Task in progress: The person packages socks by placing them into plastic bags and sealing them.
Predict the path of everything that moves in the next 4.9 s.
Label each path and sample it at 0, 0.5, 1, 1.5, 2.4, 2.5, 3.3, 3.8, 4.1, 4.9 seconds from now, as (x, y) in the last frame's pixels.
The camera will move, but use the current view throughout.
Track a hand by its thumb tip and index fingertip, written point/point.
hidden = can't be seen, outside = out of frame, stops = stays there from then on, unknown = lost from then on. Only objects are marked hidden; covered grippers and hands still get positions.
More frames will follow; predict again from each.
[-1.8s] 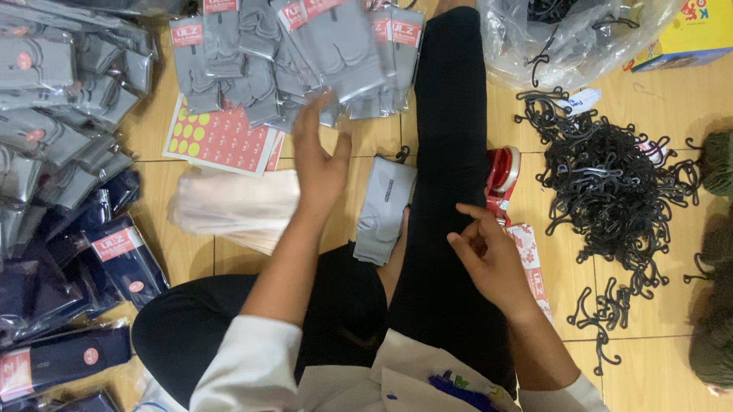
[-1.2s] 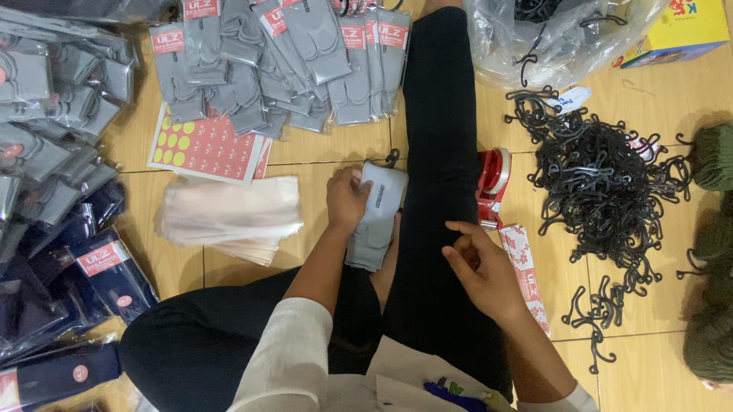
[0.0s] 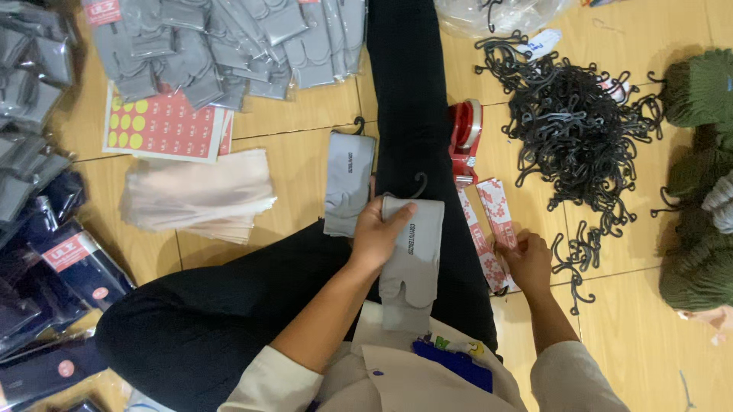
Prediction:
gray sock pair with hook: (411, 259) (414, 259) (416, 260) (416, 258) (424, 260) (423, 264) (414, 263) (410, 258) (435, 243) (451, 235)
pink floral paper label band: (500, 223) (548, 172) (412, 229) (413, 228) (425, 234) (425, 238) (412, 241) (405, 252) (432, 248) (443, 207)
clear plastic bag: hidden hidden hidden hidden hidden hidden hidden hidden (182, 194) (200, 191)
left hand: (416, 206)/(406, 210) (419, 231)/(409, 220) (421, 232)/(417, 224) (402, 233)/(403, 235) (413, 241)/(410, 216) (416, 247)/(414, 226) (414, 258)/(414, 253) (407, 263)/(412, 263) (349, 257)/(352, 186) (217, 192)/(203, 197)
right hand: (494, 244)/(520, 240) (527, 213)/(534, 207) (443, 227)/(444, 201) (427, 234)/(457, 203) (438, 241)/(467, 204) (439, 241)/(467, 203) (464, 190)/(468, 194) (439, 246)/(421, 206) (455, 250)/(451, 236) (456, 209)/(457, 187)

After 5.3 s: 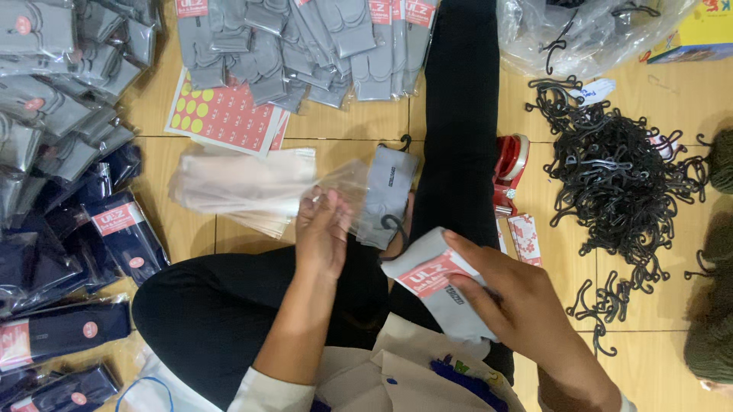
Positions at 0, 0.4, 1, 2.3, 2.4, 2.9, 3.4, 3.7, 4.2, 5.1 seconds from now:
gray sock pair with hook: (444, 287) (437, 276) (435, 289) (432, 287) (421, 281) (416, 259) (440, 278) (468, 291) (465, 291) (408, 260)
pink floral paper label band: (435, 274) (430, 255) (434, 270) (434, 260) (422, 258) (412, 236) (406, 228) (418, 248) (415, 248) (407, 223)
clear plastic bag: (309, 197) (385, 205) (407, 197) (423, 217) (421, 217) (402, 206) (445, 281) (474, 295) (472, 295) (405, 253)
left hand: (333, 196)/(320, 193) (387, 216)/(388, 208) (441, 248)/(429, 201) (444, 261)/(421, 213) (436, 257)/(417, 213) (431, 256)/(424, 235) (396, 232)/(400, 220) (382, 232)/(414, 216) (390, 230)/(412, 217) (412, 242)/(410, 224)
right hand: (457, 281)/(452, 233) (450, 261)/(457, 218) (456, 251)/(460, 227) (440, 273)/(464, 230) (432, 282)/(453, 238) (430, 282)/(451, 237) (454, 280)/(448, 253) (490, 276)/(482, 266) (502, 270)/(491, 271) (474, 247)/(465, 221)

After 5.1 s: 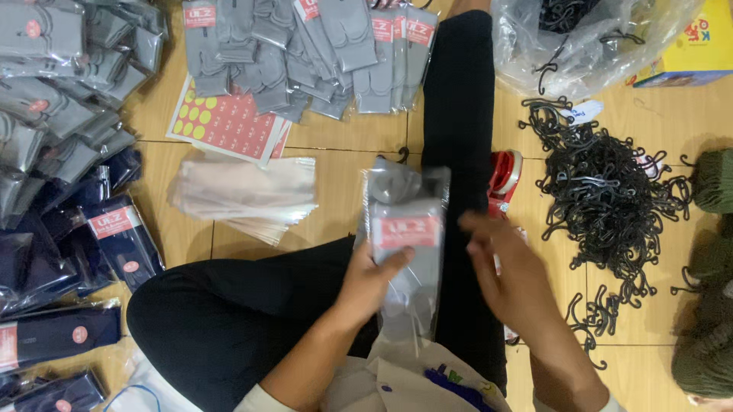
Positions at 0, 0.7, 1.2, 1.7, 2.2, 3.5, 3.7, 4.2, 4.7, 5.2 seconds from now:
gray sock pair with hook: (407, 268) (436, 276) (399, 261) (454, 275) (450, 279) (402, 114) (326, 37) (321, 54) stops
gray sock pair with hook: (388, 187) (388, 187) (388, 187) (388, 187) (388, 187) (388, 187) (388, 187) (391, 200) (448, 280) (442, 287)
pink floral paper label band: (407, 231) (450, 268) (403, 298) (456, 318) (464, 317) (386, 100) (316, 4) (312, 12) stops
clear plastic bag: (407, 259) (437, 269) (399, 254) (455, 269) (451, 277) (405, 113) (326, 37) (321, 54) stops
left hand: (411, 250)/(408, 233) (430, 270)/(423, 219) (389, 222)/(396, 217) (417, 225)/(436, 216) (432, 238)/(438, 224) (392, 153)/(395, 112) (363, 138)/(355, 112) (387, 172)/(377, 168) (426, 234)/(416, 209) (450, 248)/(435, 236)
right hand: (471, 256)/(463, 231) (483, 207)/(472, 210) (404, 357)/(406, 345) (488, 229)/(474, 222) (486, 222)/(466, 234) (452, 219)/(465, 183) (445, 229)/(449, 203) (457, 232)/(462, 210) (450, 310)/(446, 292) (515, 292)/(533, 293)

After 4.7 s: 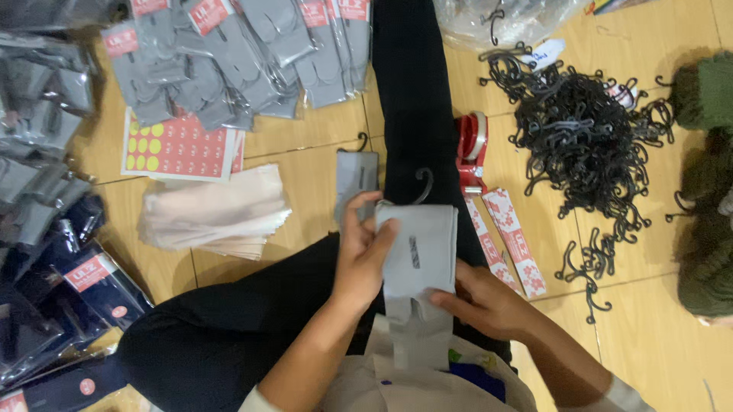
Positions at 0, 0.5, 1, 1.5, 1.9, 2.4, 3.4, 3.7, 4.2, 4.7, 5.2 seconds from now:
gray sock pair with hook: (417, 272) (416, 279) (416, 279) (416, 275) (417, 273) (428, 278) (429, 274) (430, 278) (430, 283) (423, 291) (425, 286)
pink floral paper label band: (514, 243) (511, 233) (493, 200) (408, 241) (410, 247) (420, 251) (428, 256) (428, 262) (430, 270) (420, 281) (420, 274)
left hand: (392, 225)/(378, 201) (424, 231)/(408, 221) (425, 246)/(412, 226) (420, 247)/(419, 241) (415, 252)/(411, 242) (417, 242)/(414, 223) (417, 270)/(419, 260) (420, 273)/(426, 275) (419, 275)/(425, 280) stops
right hand: (435, 294)/(429, 276) (509, 253)/(527, 251) (510, 220)/(511, 213) (436, 243)/(440, 211) (429, 251)/(462, 221) (447, 249)/(466, 207) (471, 181)/(474, 185) (475, 198)/(475, 201) (468, 171)/(473, 162) (480, 160)/(475, 159) (487, 170)/(486, 155)

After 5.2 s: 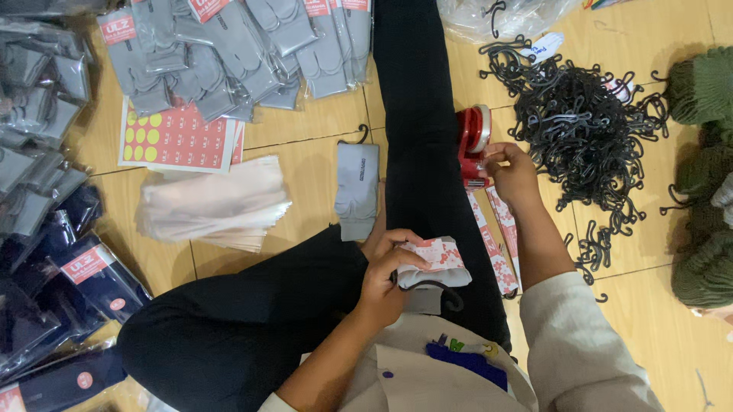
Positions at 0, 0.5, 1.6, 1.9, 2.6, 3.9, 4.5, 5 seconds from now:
gray sock pair with hook: (432, 270) (432, 271) (441, 258) (539, 262) (458, 249) (404, 265) (401, 271) (400, 271)
pink floral paper label band: (431, 254) (431, 255) (440, 262) (538, 231) (447, 216) (395, 249) (397, 261) (396, 256)
clear plastic bag: hidden hidden (205, 202) (211, 198) (208, 205) (328, 204) (340, 196) (350, 198)
left hand: (424, 266)/(429, 269) (424, 265)/(429, 268) (399, 253)/(391, 216) (268, 193)/(235, 195) (189, 241)/(195, 250) (383, 224)/(358, 194) (400, 242)/(373, 191) (395, 241)/(370, 191)
right hand: (486, 164)/(485, 149) (483, 174)/(481, 177) (463, 256)/(462, 248) (557, 230)/(559, 214) (459, 213)/(461, 199) (413, 236)/(405, 203) (421, 237)/(423, 217) (413, 230)/(429, 213)

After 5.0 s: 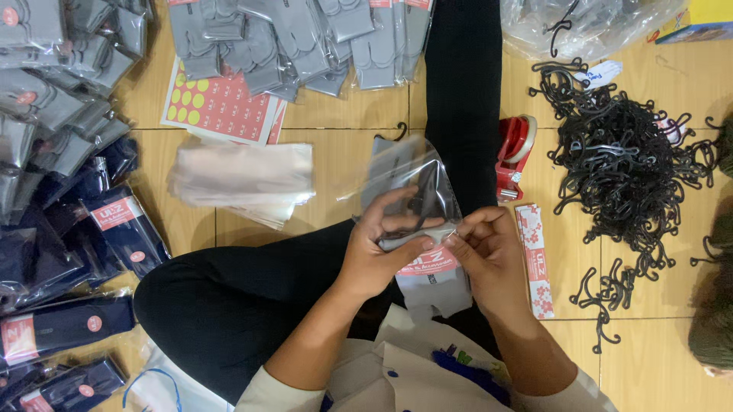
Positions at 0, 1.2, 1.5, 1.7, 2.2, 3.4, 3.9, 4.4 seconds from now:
gray sock pair with hook: (429, 275) (424, 276) (424, 276) (423, 276) (424, 273) (426, 277) (421, 275) (421, 252)
pink floral paper label band: (427, 259) (422, 265) (424, 264) (422, 266) (423, 261) (427, 266) (422, 266) (420, 236)
clear plastic bag: (403, 192) (396, 203) (400, 199) (393, 202) (393, 204) (406, 206) (408, 220) (407, 201)
left hand: (431, 244)/(414, 190) (430, 239)/(407, 188) (429, 240)/(408, 194) (423, 235)/(397, 188) (427, 237)/(411, 196) (424, 241)/(415, 199) (423, 241)/(406, 203) (433, 248)/(415, 215)
right hand: (447, 236)/(467, 222) (428, 256)/(428, 249) (432, 250)/(433, 248) (428, 259)/(436, 241) (432, 261)/(447, 222) (435, 267)/(463, 219) (430, 266)/(452, 214) (425, 265)/(444, 219)

